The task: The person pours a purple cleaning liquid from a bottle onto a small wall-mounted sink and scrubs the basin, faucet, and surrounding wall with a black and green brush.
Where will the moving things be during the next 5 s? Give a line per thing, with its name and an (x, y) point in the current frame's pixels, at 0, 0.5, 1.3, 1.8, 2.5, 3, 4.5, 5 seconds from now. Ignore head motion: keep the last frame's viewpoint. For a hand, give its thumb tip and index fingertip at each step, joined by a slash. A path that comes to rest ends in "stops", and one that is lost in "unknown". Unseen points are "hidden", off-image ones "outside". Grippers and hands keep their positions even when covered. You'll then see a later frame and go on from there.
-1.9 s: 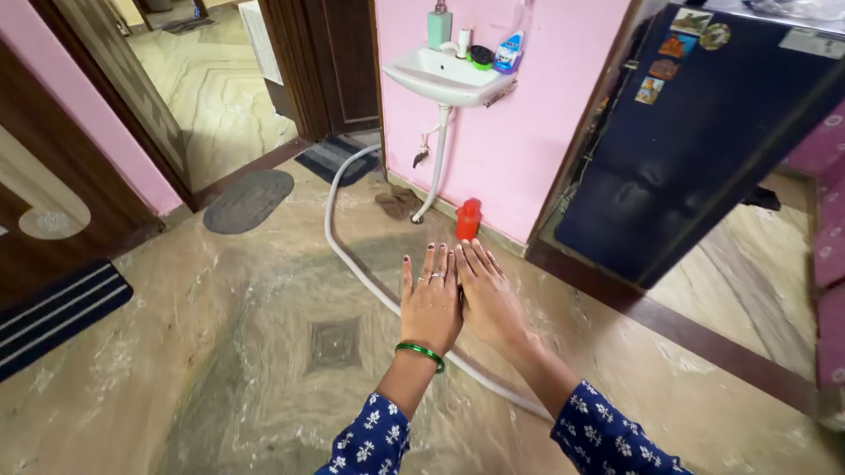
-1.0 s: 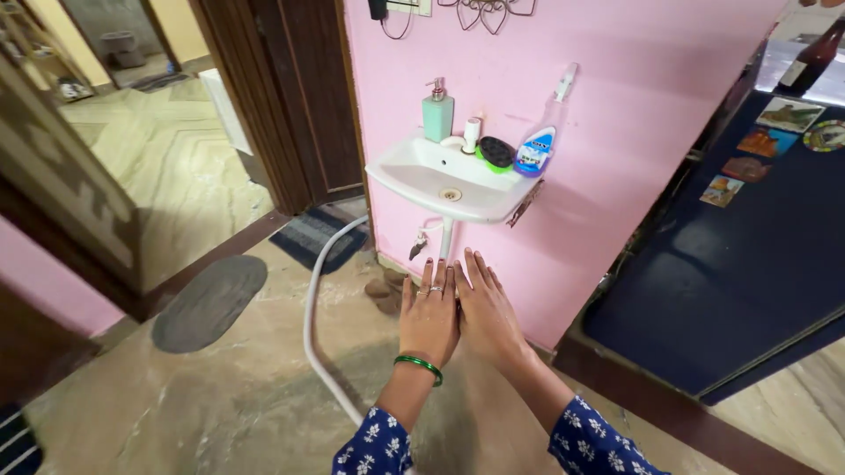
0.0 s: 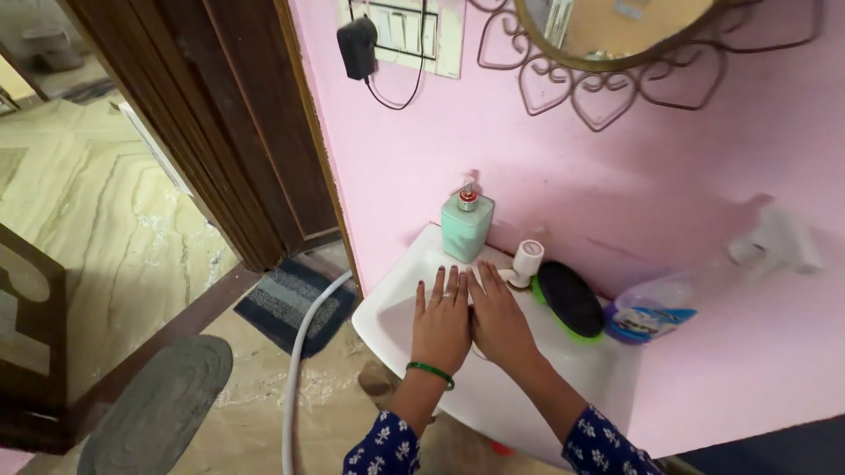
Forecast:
mint green soap dispenser: (466, 224) (466, 224) (432, 214) (337, 219) (262, 265) (306, 329) (341, 372) (341, 372)
left hand: (468, 308)/(462, 272) (449, 244)/(433, 209) (432, 241)/(411, 191) (349, 246)/(310, 202) (254, 297)/(237, 249) (294, 354)/(293, 318) (327, 387)/(320, 364) (311, 379)/(317, 361)
right hand: (474, 310)/(470, 273) (458, 242)/(476, 204) (415, 234)/(448, 197) (324, 243)/(346, 202) (248, 285)/(268, 249) (296, 343)/(307, 314) (372, 387)/(379, 366) (315, 378)/(321, 354)

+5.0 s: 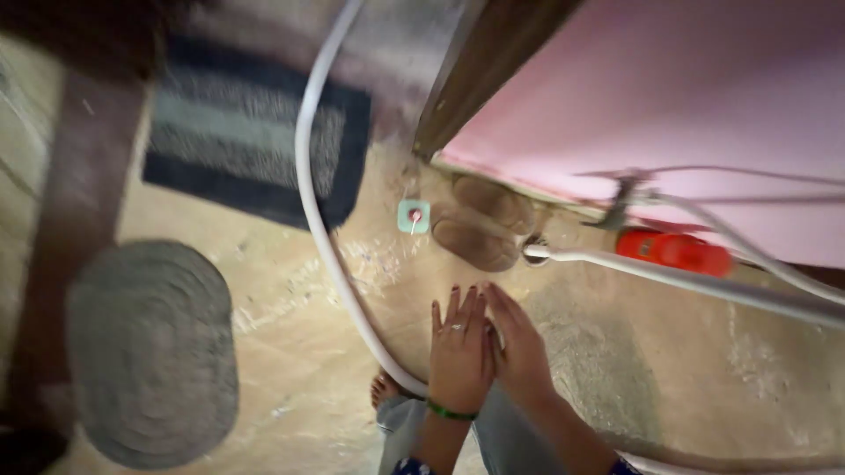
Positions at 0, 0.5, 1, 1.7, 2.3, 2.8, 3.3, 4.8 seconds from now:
left hand: (487, 330)/(481, 293) outside outside outside outside outside outside outside
right hand: (495, 325)/(491, 282) outside outside outside outside outside outside outside

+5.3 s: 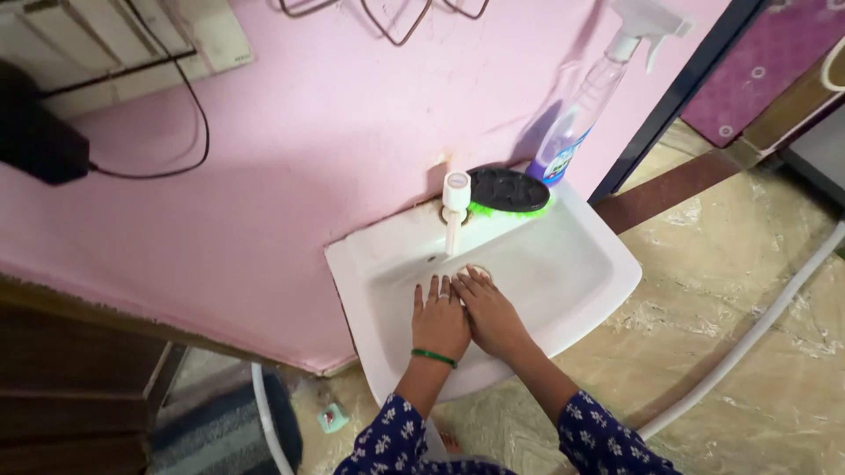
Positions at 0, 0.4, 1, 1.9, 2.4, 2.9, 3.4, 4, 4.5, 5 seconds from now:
clear bottle of purple cleaner: (569, 136) (569, 136) (569, 136) (511, 223) (512, 257) (500, 245) (492, 255) (479, 253) stops
white trigger spray head with tube: (646, 25) (646, 25) (646, 25) (458, 113) (453, 171) (431, 181) (421, 203) (425, 194) (427, 184) (431, 192)
left hand: (462, 308)/(453, 281) (466, 299)/(460, 279) (500, 267)/(495, 252) (458, 208)/(447, 179) (470, 191)/(476, 176) (453, 197)/(432, 190) (454, 206)/(445, 204) (441, 210)/(423, 205) (444, 205)/(432, 197) (450, 211)/(443, 196)
right hand: (467, 309)/(455, 278) (475, 293)/(463, 269) (534, 164)/(614, 130) (501, 239)/(487, 193) (513, 271)/(474, 258) (480, 262)/(473, 218) (481, 274)/(469, 238) (467, 266)/(455, 228) (468, 262)/(459, 227) (470, 266)/(462, 224)

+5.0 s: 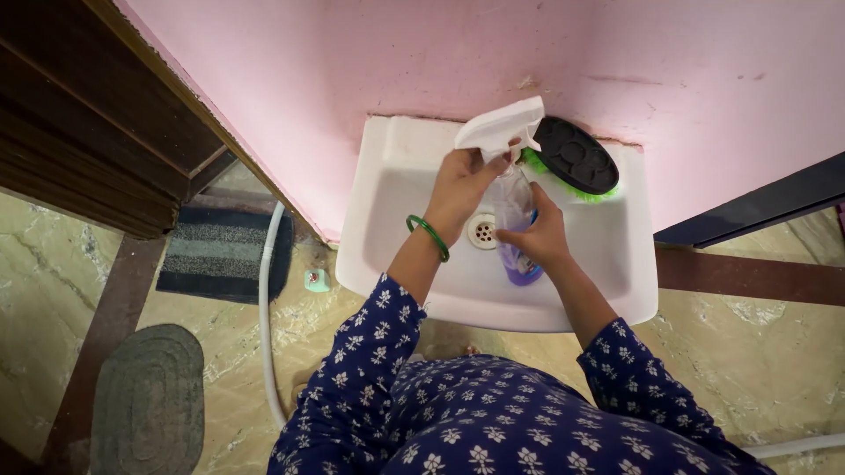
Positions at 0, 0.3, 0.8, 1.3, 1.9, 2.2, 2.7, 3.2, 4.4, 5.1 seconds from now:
clear bottle of purple cleaner: (516, 228) (517, 226) (538, 229) (573, 212) (603, 213) (602, 212) (603, 213) (601, 207) (643, 205) (618, 189)
white trigger spray head with tube: (500, 128) (476, 114) (349, 97) (269, 160) (439, 223) (440, 228) (439, 236) (440, 233) (440, 232) (430, 189)
left hand: (507, 161)/(513, 141) (506, 139)/(492, 132) (367, 106)/(377, 101) (275, 156)/(291, 148) (452, 240)/(454, 238) (459, 244)/(457, 240) (458, 252)/(458, 249) (460, 249)/(462, 251) (459, 249)/(462, 251) (449, 205)/(451, 209)
right hand: (496, 234)/(518, 188) (499, 236)/(518, 197) (519, 243)/(541, 206) (549, 220)/(588, 186) (578, 231)/(604, 194) (576, 232)/(603, 194) (583, 234)/(607, 197) (580, 233)/(603, 190) (625, 226)/(649, 190) (605, 214)/(626, 172)

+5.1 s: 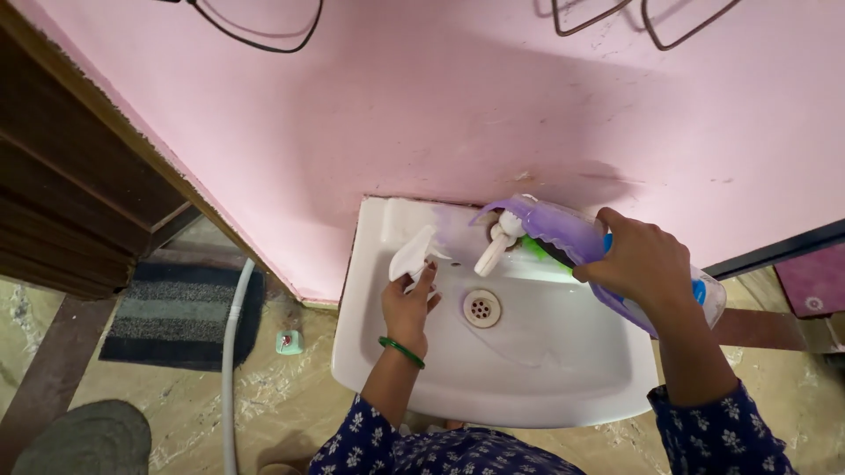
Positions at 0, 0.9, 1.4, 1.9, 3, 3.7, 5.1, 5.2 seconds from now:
clear bottle of purple cleaner: (594, 256) (601, 260) (648, 284) (696, 314) (724, 466) outside (521, 278) (518, 269)
white trigger spray head with tube: (413, 253) (414, 255) (419, 258) (419, 260) (379, 264) (354, 275) (358, 280) (358, 280)
left hand: (432, 267)/(434, 269) (433, 271)/(427, 267) (437, 275)/(432, 274) (436, 278)/(428, 277) (398, 280)/(393, 275) (382, 287)/(370, 274) (383, 294)/(372, 280) (384, 294)/(373, 281)
right hand: (584, 281)/(601, 240) (583, 280)/(604, 244) (625, 302)/(653, 273) (671, 328)/(703, 296) (693, 474)/(731, 435) outside/(632, 468) (501, 299)/(524, 258) (500, 293)/(521, 252)

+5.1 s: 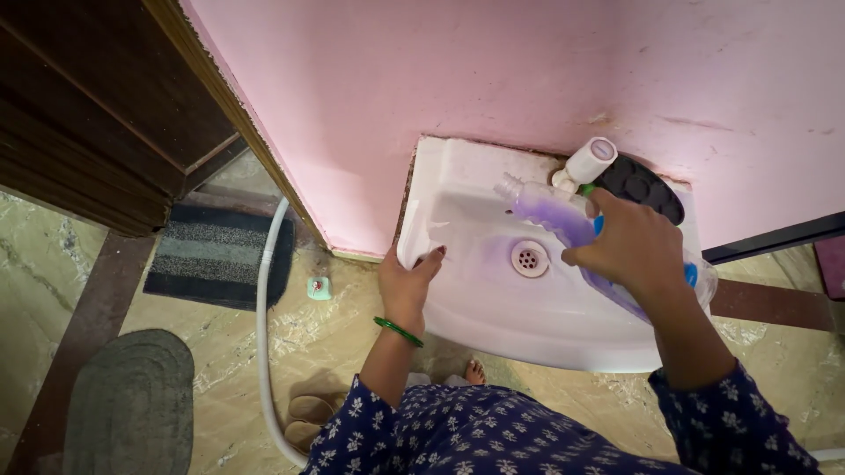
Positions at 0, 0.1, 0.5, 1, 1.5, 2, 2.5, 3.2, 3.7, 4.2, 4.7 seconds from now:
clear bottle of purple cleaner: (591, 240) (588, 231) (582, 222) (578, 277) (581, 309) (597, 333) (665, 339) (691, 306) (695, 296) (693, 295) (675, 284)
white trigger spray head with tube: (415, 236) (415, 236) (414, 236) (398, 235) (403, 237) (407, 237) (403, 232) (352, 210) (343, 199) (351, 194) (377, 196)
left hand: (441, 251)/(427, 237) (442, 251)/(429, 237) (443, 250)/(429, 242) (427, 247)/(408, 244) (432, 249)/(410, 247) (437, 249)/(414, 248) (424, 239)/(419, 235) (365, 228)/(371, 219) (353, 208)/(360, 205) (361, 201)/(366, 200) (389, 207)/(391, 205)
right hand: (569, 262)/(595, 220) (568, 255)/(591, 214) (562, 247)/(584, 204) (560, 302)/(571, 251) (573, 340)/(576, 289) (597, 372)/(599, 315) (646, 369)/(670, 315) (670, 330)/(703, 275) (677, 322)/(701, 269) (676, 321)/(695, 271) (659, 316)/(678, 261)

